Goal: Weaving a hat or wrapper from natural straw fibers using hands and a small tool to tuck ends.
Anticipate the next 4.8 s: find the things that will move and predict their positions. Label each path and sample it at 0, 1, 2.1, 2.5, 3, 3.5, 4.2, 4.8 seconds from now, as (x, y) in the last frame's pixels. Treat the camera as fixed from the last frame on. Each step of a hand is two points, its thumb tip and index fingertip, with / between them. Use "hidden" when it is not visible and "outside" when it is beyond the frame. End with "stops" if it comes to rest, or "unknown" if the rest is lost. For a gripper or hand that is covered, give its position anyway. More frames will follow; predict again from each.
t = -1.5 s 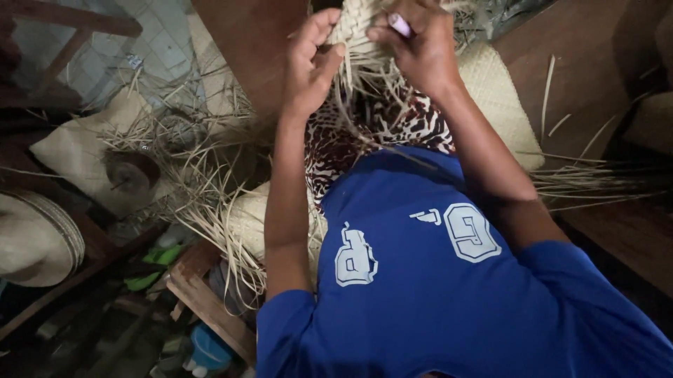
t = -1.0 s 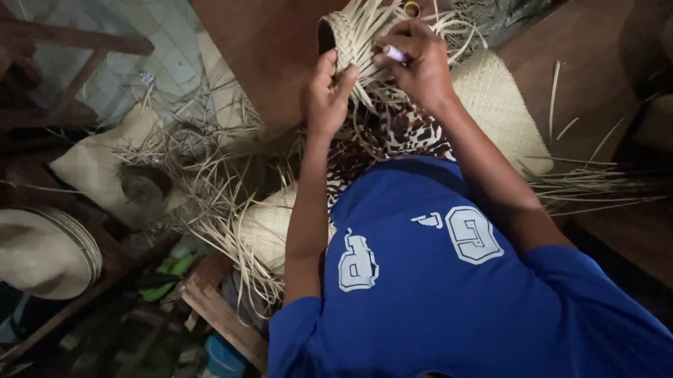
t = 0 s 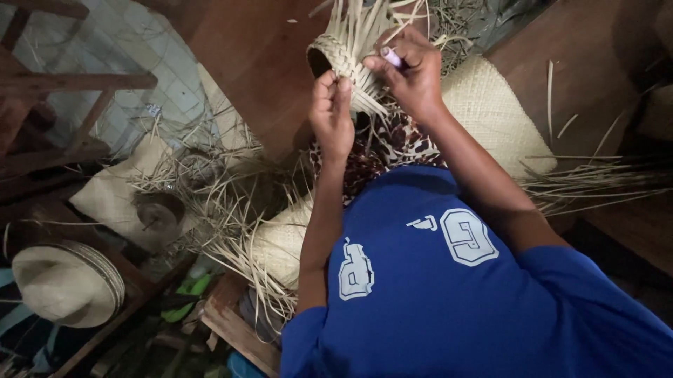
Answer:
partly woven straw wrapper: (351, 61) (351, 64) (344, 26) (350, 28) (370, 39) (359, 23) (357, 30) (364, 32)
small lilac-handled tool: (391, 57) (391, 45) (397, 90) (410, 89) (429, 51) (468, 103) (411, 93) (448, 72)
left hand: (349, 85)/(344, 72) (355, 87)/(346, 74) (337, 74)/(313, 63) (340, 72)/(317, 60) (369, 91)/(358, 70) (348, 89)/(340, 92) (365, 87)/(367, 76) (395, 91)/(392, 92)
right hand: (365, 59)/(375, 66) (369, 41)/(380, 52) (370, 99)/(375, 101) (379, 97)/(383, 102) (397, 59)/(398, 64) (424, 72)/(443, 73) (382, 88)/(383, 81) (419, 60)/(413, 66)

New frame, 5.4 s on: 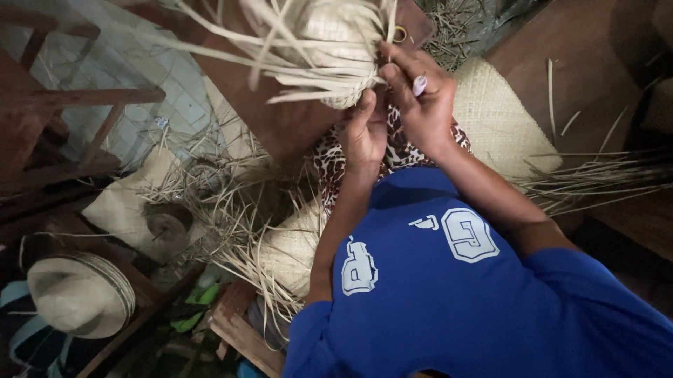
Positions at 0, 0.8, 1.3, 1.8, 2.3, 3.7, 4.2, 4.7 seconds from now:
partly woven straw wrapper: (341, 53) (354, 55) (360, 55) (363, 55) (345, 56) (342, 52) (331, 69) (322, 70)
small lilac-handled tool: (420, 85) (430, 109) (433, 111) (435, 118) (426, 122) (383, 91) (345, 69) (330, 65)
left hand: (373, 100)/(356, 74) (360, 129)/(330, 111) (360, 134)/(341, 125) (358, 140)/(342, 139) (368, 128)/(357, 123) (346, 108)/(331, 85) (342, 102)/(326, 86) (340, 100)/(325, 98)
right hand: (381, 73)/(382, 49) (391, 113)/(395, 114) (403, 126)/(403, 120) (405, 124)/(401, 115) (406, 106)/(404, 101) (373, 74)/(365, 80) (346, 61)/(341, 61) (333, 56)/(325, 51)

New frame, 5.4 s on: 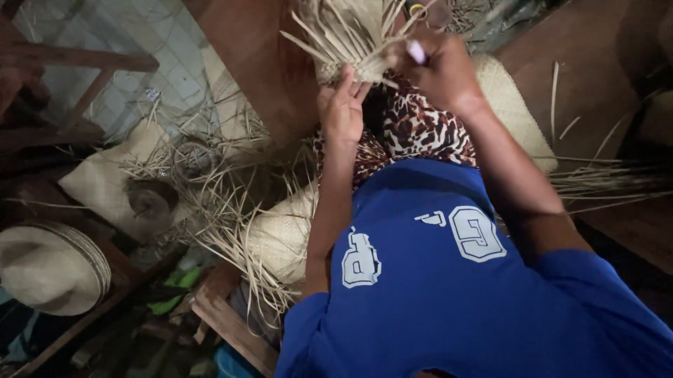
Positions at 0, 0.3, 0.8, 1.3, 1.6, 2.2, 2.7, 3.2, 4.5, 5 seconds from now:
partly woven straw wrapper: (352, 40) (354, 32) (340, 33) (338, 35) (335, 33) (344, 30) (349, 34) (343, 41) (336, 45) (339, 50)
small lilac-handled tool: (415, 51) (426, 53) (430, 57) (443, 64) (438, 71) (457, 93) (473, 105) (459, 110) stops
left hand: (349, 77)/(346, 83) (364, 83)/(350, 64) (370, 76)/(357, 57) (371, 80)/(365, 66) (370, 79)/(367, 68) (370, 97)/(345, 67) (374, 102)/(346, 72) (372, 117)/(342, 96) (372, 123)/(355, 120) (370, 129)/(360, 131)
right hand: (396, 60)/(392, 60) (391, 55)/(385, 46) (397, 55)/(391, 54) (412, 52)/(408, 38) (398, 65)/(390, 43) (411, 85)/(409, 83) (404, 98)/(413, 87) (420, 82)/(423, 83) (415, 104)/(417, 98) (418, 116)/(423, 115)

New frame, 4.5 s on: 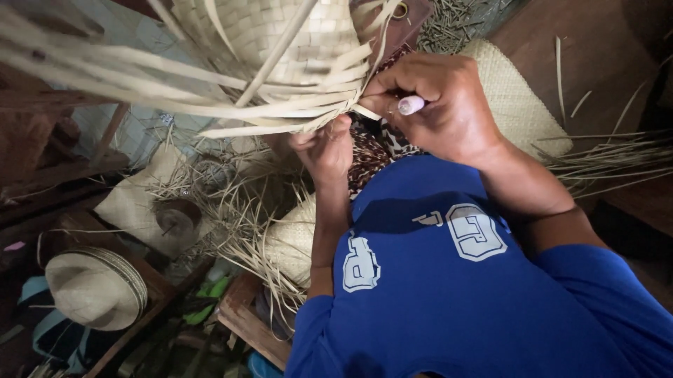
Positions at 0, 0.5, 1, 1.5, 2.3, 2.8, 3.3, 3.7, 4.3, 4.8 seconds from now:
partly woven straw wrapper: (289, 58) (292, 61) (285, 63) (283, 64) (318, 51) (310, 49) (304, 46) (306, 49) (297, 51) (297, 52)
small lilac-handled tool: (409, 105) (411, 105) (410, 119) (402, 126) (397, 81) (355, 89) (354, 100) (328, 81) (336, 79) (341, 81)
left hand: (344, 125)/(324, 126) (343, 132)/(331, 135) (338, 139)/(322, 117) (342, 138)/(317, 147) (319, 113)/(303, 118) (316, 109)/(298, 106) (313, 96)/(299, 94) (323, 93)/(301, 71) (314, 86)/(306, 86) (318, 92)/(306, 107)
right hand: (372, 105)/(371, 98) (375, 116)/(377, 115) (379, 114)/(378, 113) (365, 116)/(371, 116) (367, 109)/(350, 63) (357, 100)/(347, 65) (365, 111)/(344, 106) (336, 84)/(320, 76) (344, 86)/(329, 66) (354, 88)/(331, 70)

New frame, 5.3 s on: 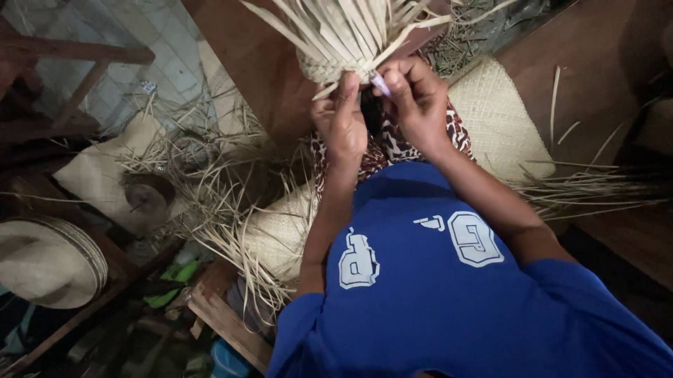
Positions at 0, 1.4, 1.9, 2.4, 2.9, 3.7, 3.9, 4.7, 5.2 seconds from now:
partly woven straw wrapper: (342, 40) (341, 38) (344, 42) (350, 39) (343, 35) (336, 47) (336, 47) (312, 42) (330, 54)
small lilac-handled tool: (381, 84) (382, 68) (388, 71) (408, 64) (437, 62) (424, 46) (421, 48) (430, 92) (436, 112)
left hand: (352, 89)/(348, 86) (356, 75)/(341, 58) (372, 82)/(361, 77) (365, 75)/(359, 70) (366, 77)/(354, 68) (371, 83)/(357, 71) (366, 85)/(355, 70) (354, 111)/(330, 75) (325, 135)/(309, 70)
right hand: (389, 76)/(385, 76) (371, 74)/(379, 69) (373, 69)/(364, 62) (403, 50)/(396, 42) (402, 61)/(405, 52) (392, 38)/(393, 39) (389, 42)/(387, 48) (393, 69)/(394, 63) (396, 116)/(399, 123)

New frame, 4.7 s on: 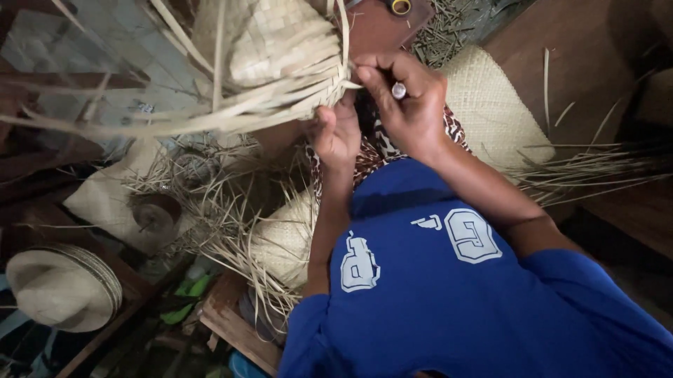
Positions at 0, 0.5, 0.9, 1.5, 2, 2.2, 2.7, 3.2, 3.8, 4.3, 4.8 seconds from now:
partly woven straw wrapper: (279, 55) (299, 63) (302, 68) (296, 73) (290, 72) (276, 70) (289, 61) (319, 59) (316, 56) (311, 58) (323, 57)
small lilac-handled tool: (399, 91) (406, 110) (413, 122) (416, 133) (409, 133) (410, 128) (407, 112) (396, 120) (348, 71) hidden hidden
left hand: (331, 116)/(303, 83) (308, 142)/(284, 80) (316, 156)/(293, 113) (324, 154)/(295, 112) (333, 139)/(299, 98) (339, 142)/(301, 101) (337, 141)/(289, 140) (322, 133)/(309, 138) (328, 87)/(317, 97) (328, 92)/(305, 105) (336, 90)/(324, 75)
right hand: (360, 72)/(359, 66) (367, 118)/(371, 125) (369, 139)/(374, 142) (372, 141)/(379, 143) (366, 120)/(381, 114) (362, 124)/(366, 115) (368, 114)/(374, 85) (370, 88)/(345, 96) (345, 67)/(334, 69) (326, 50)/(318, 43) (348, 18)/(333, 13)

